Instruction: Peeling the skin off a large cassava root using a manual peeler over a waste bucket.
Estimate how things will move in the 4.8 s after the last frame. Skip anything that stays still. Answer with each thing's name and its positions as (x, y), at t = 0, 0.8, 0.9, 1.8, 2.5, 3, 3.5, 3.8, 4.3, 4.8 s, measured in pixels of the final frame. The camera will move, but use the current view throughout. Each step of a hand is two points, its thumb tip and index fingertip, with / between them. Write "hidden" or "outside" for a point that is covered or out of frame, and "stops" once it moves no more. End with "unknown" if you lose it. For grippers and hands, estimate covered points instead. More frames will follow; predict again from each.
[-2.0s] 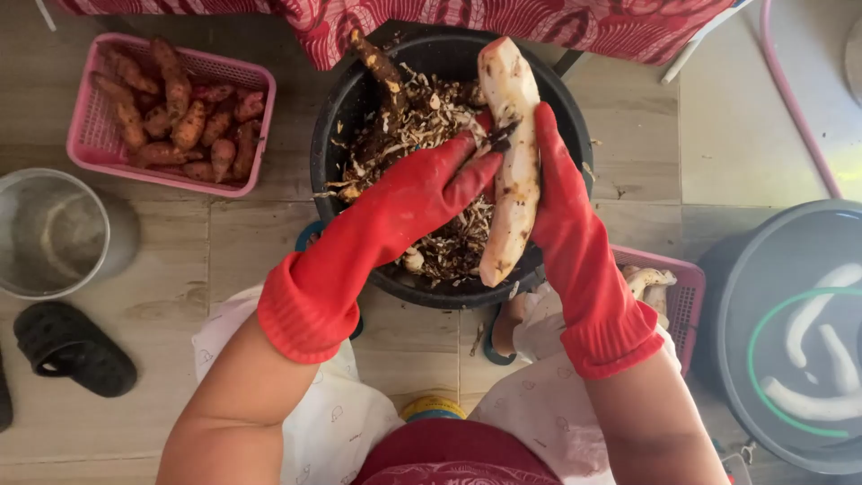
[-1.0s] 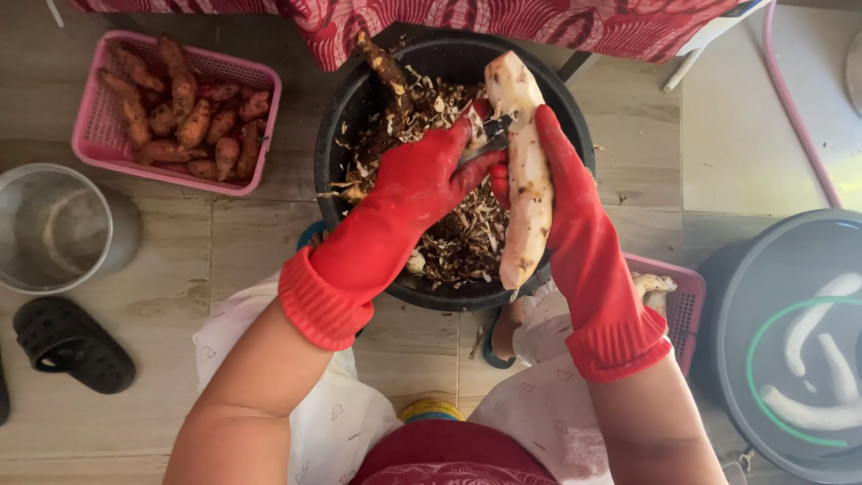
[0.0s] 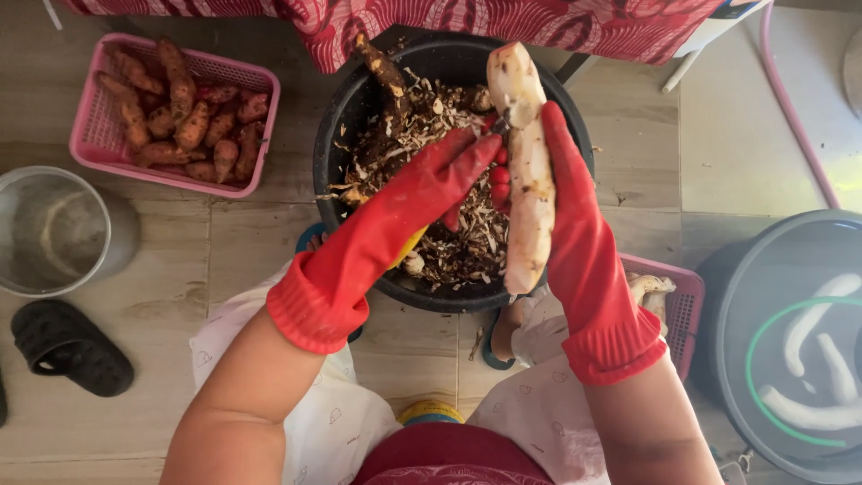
peeled white cassava root: (528, 168) (520, 176) (527, 174) (545, 146) (561, 147) (557, 147) (534, 154) (534, 157) (545, 150) (528, 153)
yellow-handled peeler: (482, 140) (435, 172) (474, 131) (496, 196) (518, 155) (518, 196) (518, 170) (507, 183) (508, 166) (513, 155)
left hand: (495, 140)/(496, 129) (475, 110)/(468, 105) (492, 138)/(479, 93) (507, 210)/(507, 131) (518, 169)/(539, 138) (528, 219)/(519, 190) (512, 174)/(516, 163) (513, 205)/(513, 170) (517, 180)/(519, 172) (528, 170)/(510, 151)
right hand: (559, 116)/(501, 142) (549, 119)/(491, 148) (555, 120)/(497, 147) (543, 158)/(553, 97) (580, 153)/(594, 102) (595, 113)/(546, 75) (556, 113)/(499, 119) (548, 150)/(534, 116) (561, 129)/(524, 111) (554, 112)/(494, 122)

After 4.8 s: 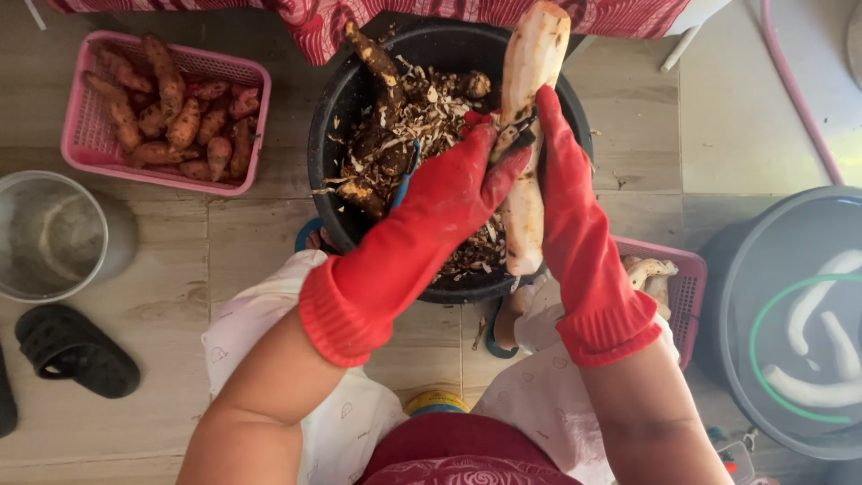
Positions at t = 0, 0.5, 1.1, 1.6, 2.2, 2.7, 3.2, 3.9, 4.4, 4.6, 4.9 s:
peeled white cassava root: (523, 137) (533, 140) (528, 142) (523, 137) (508, 151) (480, 174) (537, 127) (543, 121) (567, 124) (567, 125) (575, 135)
yellow-handled peeler: (508, 140) (501, 135) (494, 147) (493, 141) (480, 117) (456, 90) (496, 179) (506, 150) (528, 204) (526, 176) (540, 214)
left hand: (523, 155)/(505, 136) (517, 148)/(482, 140) (502, 157)/(507, 157) (504, 154)/(490, 141) (497, 139)/(467, 55) (475, 110)/(461, 42) (521, 190)/(491, 117) (517, 170)/(513, 154) (546, 226)/(531, 186) (545, 193)/(533, 172) (547, 231)/(549, 193)
right hand: (548, 94)/(487, 107) (554, 105)/(528, 93) (549, 91)/(488, 98) (526, 91)/(519, 88) (518, 104)/(509, 75) (472, 121)/(475, 91) (555, 78)/(524, 75) (567, 78)/(552, 57) (613, 78)/(552, 90) (605, 77)/(546, 76) (615, 81)/(562, 42)

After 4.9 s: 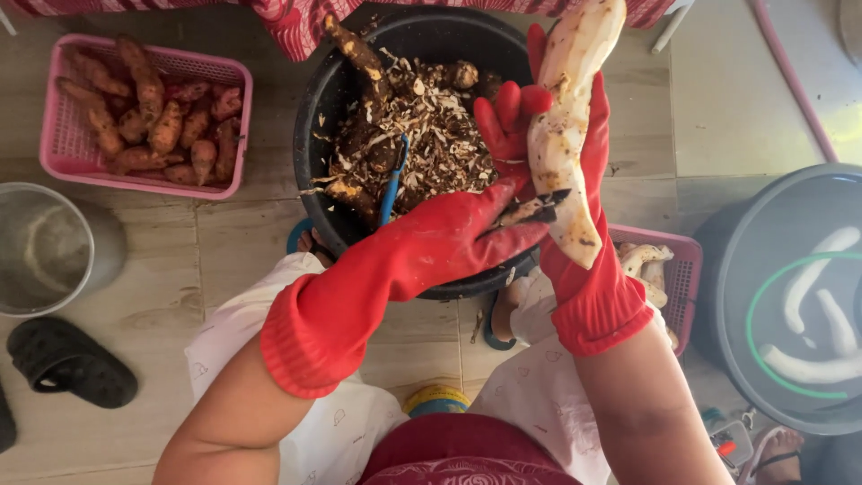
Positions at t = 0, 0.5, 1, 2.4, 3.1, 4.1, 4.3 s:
peeled white cassava root: (559, 128) (562, 121) (579, 111) (556, 110) (540, 107) (508, 122) (503, 123)
yellow-handled peeler: (525, 212) (509, 186) (527, 200) (505, 200) (501, 184) (501, 177) (504, 150)
left hand: (532, 230)/(534, 189) (521, 202)/(534, 179) (544, 214)/(550, 180) (523, 218)/(523, 153) (506, 208)/(512, 162) (501, 199)/(473, 182) (512, 181)/(482, 168)
right hand: (596, 72)/(541, 33) (600, 70)/(547, 29) (626, 70)/(570, 60) (567, 68)/(513, 137) (576, 66)/(523, 53) (539, 78)/(486, 108) (540, 82)/(489, 110)

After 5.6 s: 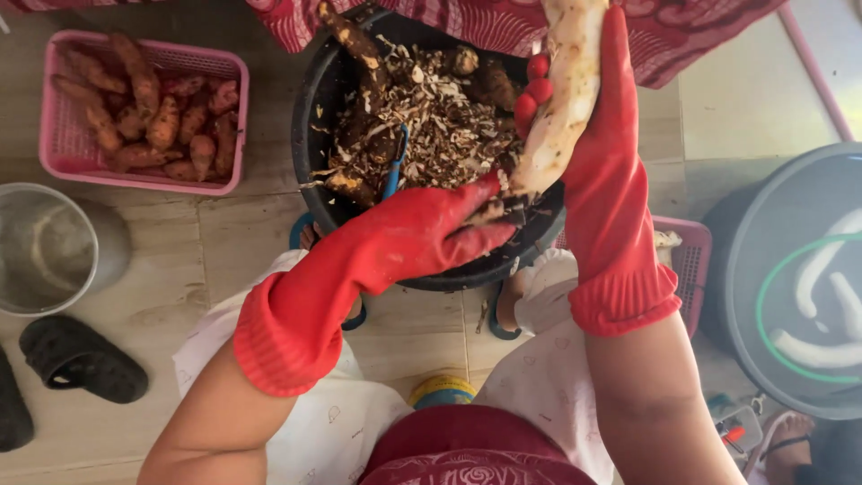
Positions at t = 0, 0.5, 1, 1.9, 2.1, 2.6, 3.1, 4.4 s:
peeled white cassava root: (572, 78) (553, 93) (518, 112) (459, 142) (479, 142) (475, 136) (485, 143) (570, 70)
yellow-handled peeler: (489, 212) (509, 170) (495, 162) (382, 202) (430, 113) (446, 102) (423, 143) (369, 74)
left hand: (489, 234)/(503, 177) (507, 189)/(525, 188) (513, 185)/(510, 155) (391, 54)/(436, 87) (446, 118)/(427, 51) (451, 96)/(455, 73) (453, 106)/(452, 76) (397, 65)/(370, 10)
right hand: (614, 13)/(554, 50) (575, 37)/(537, 73) unknown

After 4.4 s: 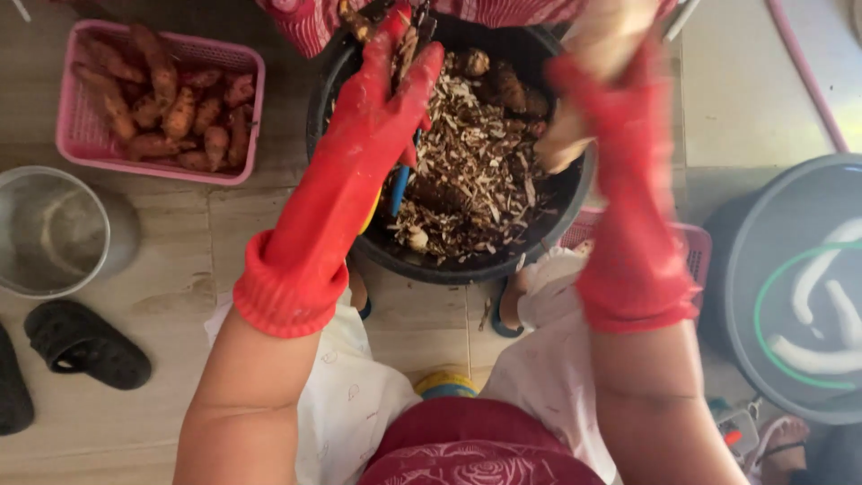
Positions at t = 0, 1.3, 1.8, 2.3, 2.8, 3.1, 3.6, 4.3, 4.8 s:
peeled white cassava root: (593, 67) (653, 237) stops
yellow-handled peeler: (404, 61) (462, 102) (455, 116) (405, 144) (400, 151) (399, 138) (385, 72) (416, 67) (460, 49)
large brown unpeeled cassava root: (444, 197) (444, 197) (444, 197) (444, 197) (436, 192) (449, 180) (527, 150) (575, 86) (574, 85)
left hand: (434, 52)/(408, 0) (484, 112)/(456, 68) (461, 102)/(476, 94) (407, 151)/(398, 135) (401, 160)/(380, 170) (398, 146)/(391, 112) (377, 93)/(372, 49) (420, 63)/outside (505, 96)/outside
right hand: (560, 65)/(611, 21) (551, 223)/(504, 179) (446, 293)/(412, 285) (456, 218)/(465, 206) (429, 190)/(448, 189) (443, 189)/(461, 175) (561, 158)/(584, 93) (619, 43)/(587, 58) (609, 34)/(589, 52)

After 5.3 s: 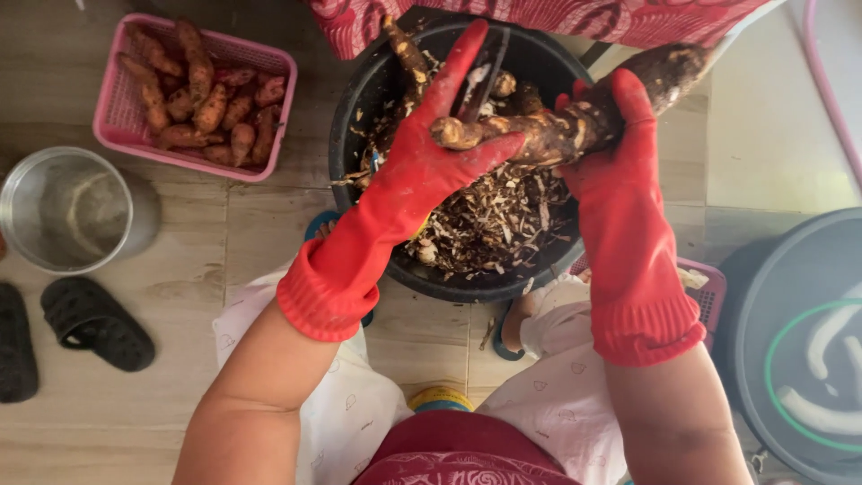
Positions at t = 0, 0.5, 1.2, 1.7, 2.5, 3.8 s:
yellow-handled peeler: (474, 88) (461, 155) (455, 114) (476, 100) (485, 99) (439, 170)
large brown unpeeled cassava root: (576, 128) (586, 128) (589, 105) (496, 141) (495, 137) (509, 209)
left hand: (519, 142)/(480, 31) (500, 115)/(454, 46) (467, 115)/(456, 58) (526, 187)/(497, 15) (513, 148)/(485, 53) (396, 168)/(379, 162)
right hand: (621, 74)/(595, 88) (631, 80)/(606, 85) (548, 117)/(628, 55) (465, 169)/(492, 99) (466, 153)/(503, 100) (500, 190)/(505, 186)

